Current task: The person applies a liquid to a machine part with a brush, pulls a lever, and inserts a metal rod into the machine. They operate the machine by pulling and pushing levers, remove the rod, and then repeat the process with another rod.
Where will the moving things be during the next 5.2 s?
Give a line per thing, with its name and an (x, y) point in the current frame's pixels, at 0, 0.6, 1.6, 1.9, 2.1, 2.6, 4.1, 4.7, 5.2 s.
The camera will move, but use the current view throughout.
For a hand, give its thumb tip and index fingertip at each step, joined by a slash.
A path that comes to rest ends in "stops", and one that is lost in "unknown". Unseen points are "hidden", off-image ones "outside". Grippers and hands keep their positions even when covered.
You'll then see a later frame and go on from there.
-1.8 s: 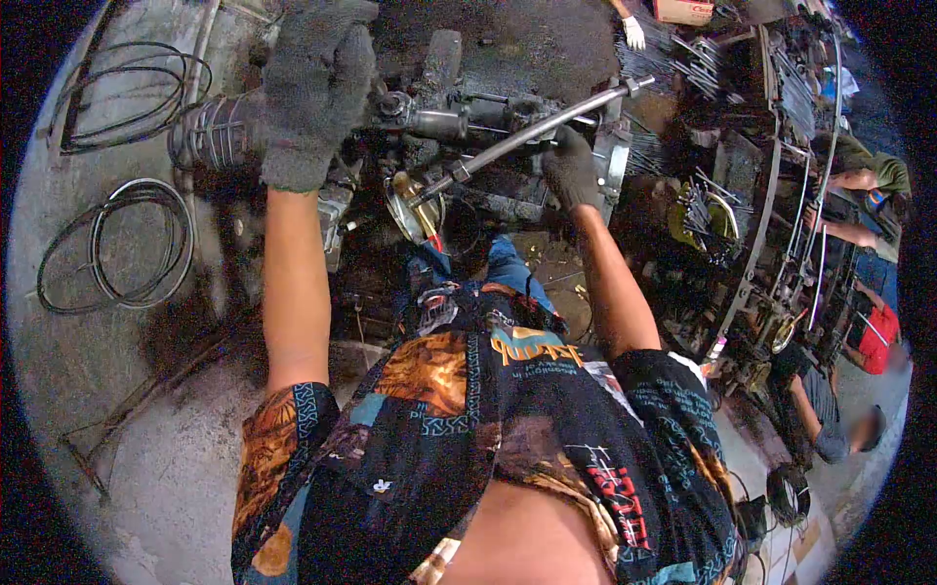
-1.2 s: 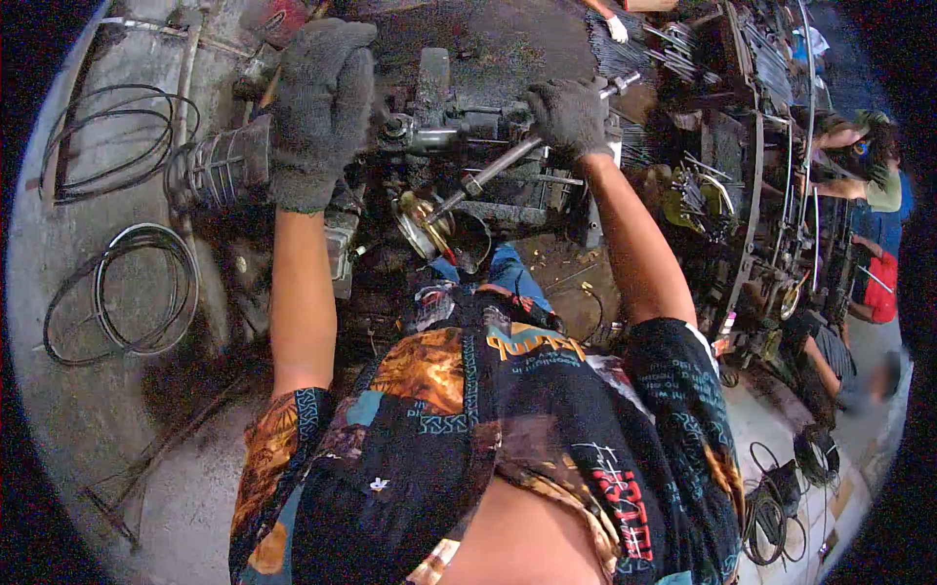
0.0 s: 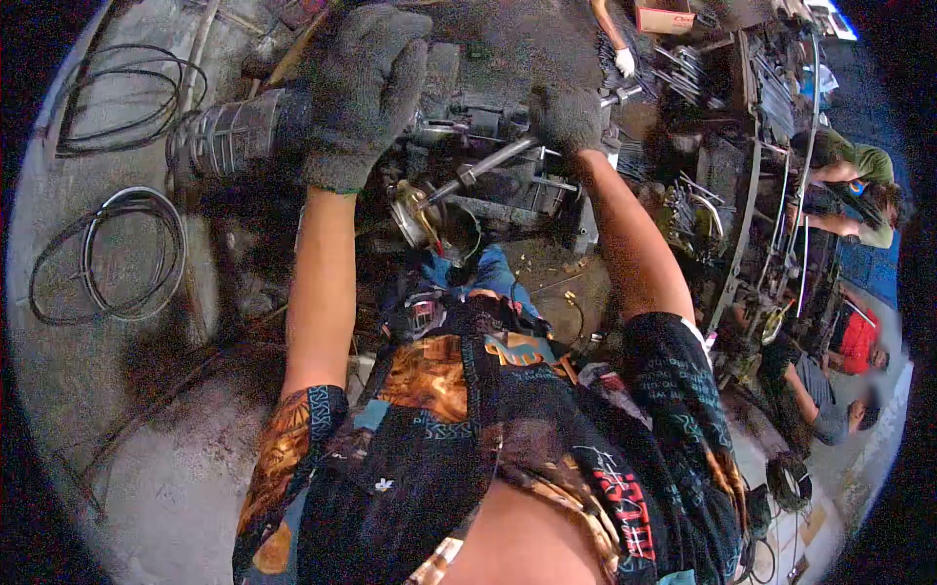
crank lever with brown knob: (384, 73) (382, 58) (393, 66) (404, 62) (408, 61) (410, 59) (409, 56) stops
left hand: (413, 45)/(420, 27) (388, 31)/(399, 7) (402, 38)/(412, 11) (413, 35)/(425, 8) (418, 36)/(429, 10) (418, 32)/(428, 8) (419, 29)/(429, 5) (419, 25)/(429, 1) (424, 25)/outside
right hand: (534, 100)/(540, 95) (546, 98)/(552, 93) (547, 100)/(554, 98) (550, 102)/(556, 101) (551, 101)/(560, 100) (551, 99)/(560, 101) (551, 94)/(557, 88) stops

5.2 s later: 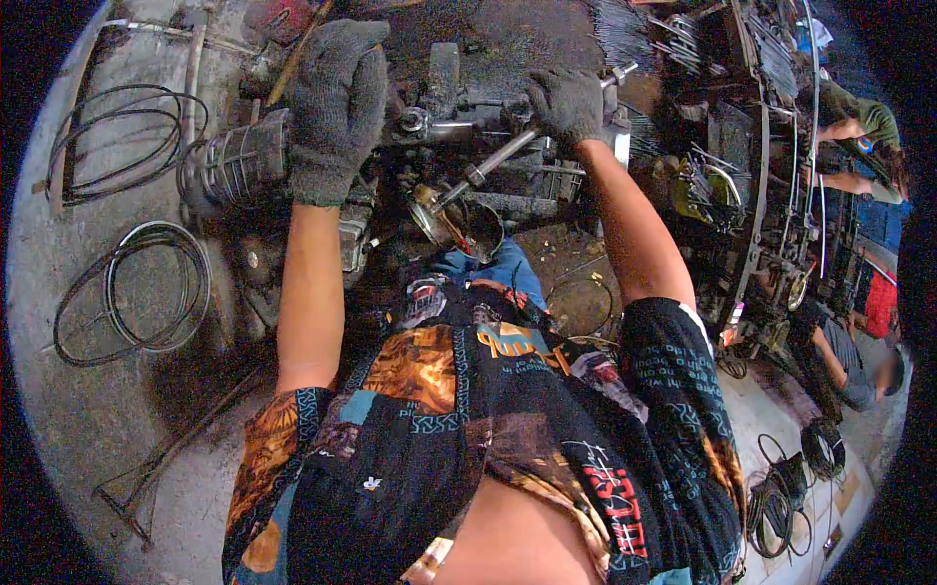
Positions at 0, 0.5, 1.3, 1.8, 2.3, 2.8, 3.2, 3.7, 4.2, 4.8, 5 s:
left hand: (380, 55)/(383, 30) (375, 53)/(376, 32) (372, 56)/(376, 32) (375, 55)/(378, 31) (368, 57)/(372, 34) (368, 58)/(371, 34) (362, 59)/(366, 37) (360, 60)/(365, 38) (362, 60)/(366, 37) (363, 62)/(364, 38) (370, 61)/(366, 36)

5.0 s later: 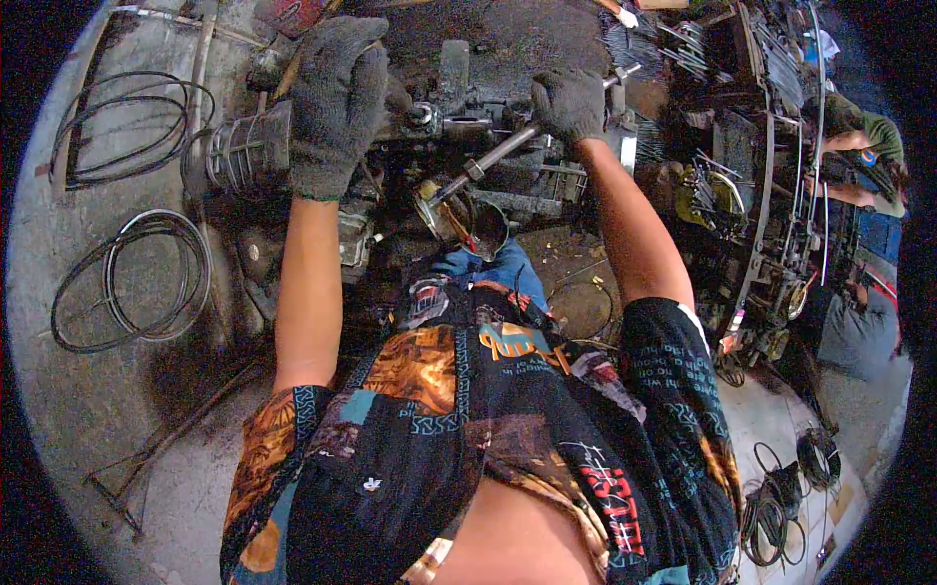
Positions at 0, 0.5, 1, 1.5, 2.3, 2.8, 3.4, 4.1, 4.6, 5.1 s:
crank lever with brown knob: (376, 75) (375, 69) (308, 86) (368, 190) (424, 178) (429, 173) (431, 169) (377, 201) (358, 214) (356, 211)
long steel handle bar with nuts: (534, 129) (536, 130) (533, 128) (531, 130) (530, 133) (534, 131) (537, 129) (515, 145) (505, 150) (503, 149)
left hand: (386, 52)/(383, 26) (404, 49)/(378, 32) (274, 63)/(265, 55) (331, 221)/(351, 233) (459, 202)/(470, 202) (461, 201)/(477, 198) (461, 204)/(477, 196) (408, 249)/(407, 225) (380, 263)/(378, 236) (371, 256)/(376, 229)
right hand: (535, 85)/(539, 76) (535, 86)/(540, 78) (536, 85)/(543, 71) (537, 86)/(540, 79) (531, 90)/(537, 84) (537, 91)/(542, 86) (539, 89)/(542, 81) (513, 116)/(513, 100) (502, 123)/(502, 108) (498, 127)/(501, 108)

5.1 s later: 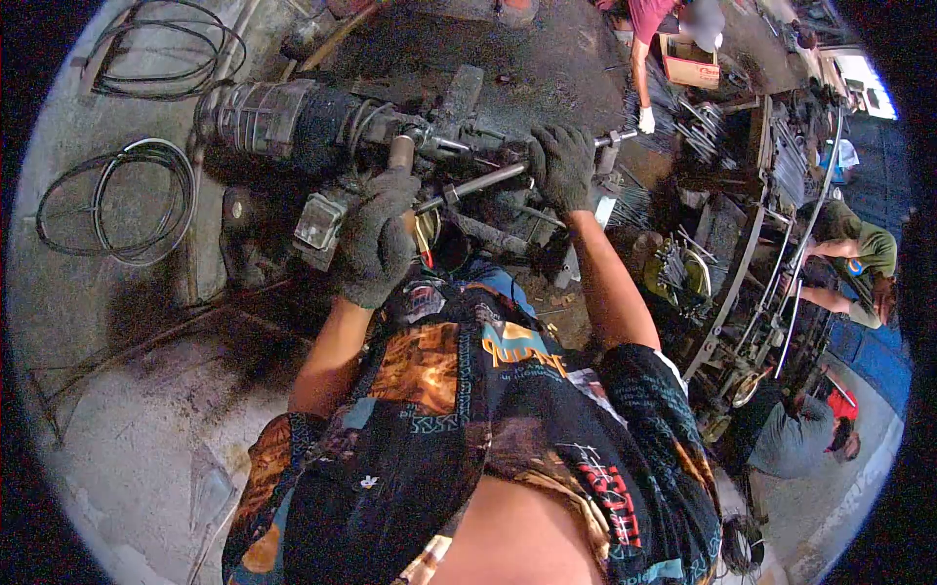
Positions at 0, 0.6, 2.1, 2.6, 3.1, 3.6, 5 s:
crank lever with brown knob: (400, 168) (400, 168) (394, 162) (395, 149) (395, 147) (394, 148) (383, 150)
left hand: (400, 214)/(411, 192) (402, 211)/(404, 193) (403, 184)/(404, 169) (408, 184)/(409, 167) (401, 176)/(405, 161) (415, 185)/(401, 158) (400, 179)/(388, 152)
right hand: (530, 146)/(536, 131) (536, 142)/(541, 129) (541, 140)/(545, 128) (548, 138)/(553, 126) (552, 137)/(556, 126) stops

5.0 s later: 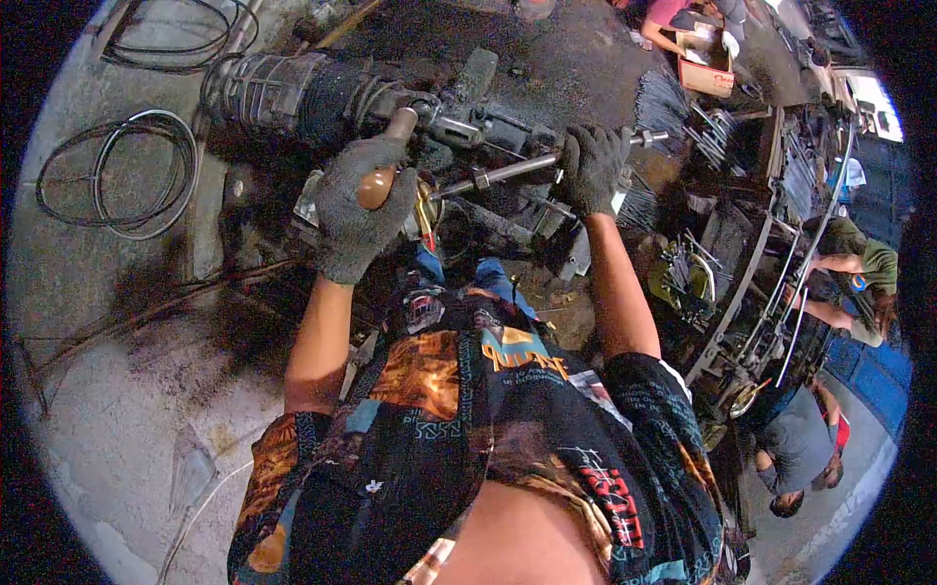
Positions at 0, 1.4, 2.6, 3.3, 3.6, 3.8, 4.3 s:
crank lever with brown knob: (392, 143) (388, 145) (324, 97) (368, 57) (417, 65) (429, 62) (439, 68)
long steel handle bar with nuts: (550, 161) (551, 166) (561, 188) (557, 183) stops
left hand: (409, 174)/(397, 146) (402, 173)/(393, 152) (269, 59)/(276, 79) outside outside (482, 11)/(462, 32) (357, 198)/(351, 192)
right hand: (570, 138)/(573, 130) (574, 145)/(577, 135) (586, 161)/(586, 143) (583, 154)/(585, 145) (580, 155)/(584, 149) (588, 151)/(591, 148) (600, 159)/(611, 141)

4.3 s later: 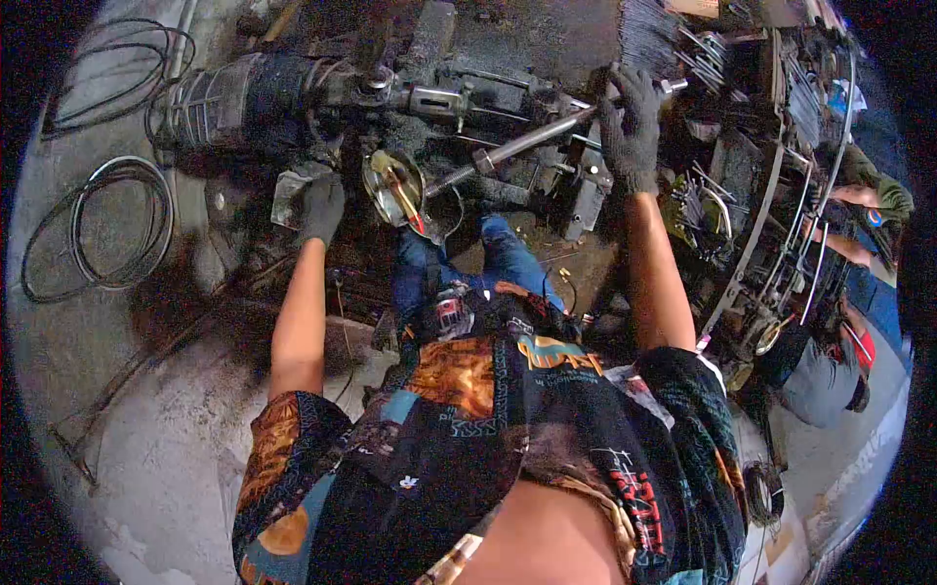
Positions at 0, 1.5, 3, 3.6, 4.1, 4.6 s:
crank lever with brown knob: (372, 37) (372, 37) (375, 18) (368, 19) (371, 8) (376, 5)
long steel handle bar with nuts: (559, 127) (565, 119) (563, 111) (564, 116) (557, 115) (565, 102)
left hand: (336, 183)/(329, 178) (367, 172)/(345, 140) outside outside outside outside
right hand: (602, 99)/(612, 77) (492, 149)/(480, 152) (467, 120)/(469, 92) (556, 118)/(570, 117) (558, 117)/(580, 94) (557, 117)/(571, 118)

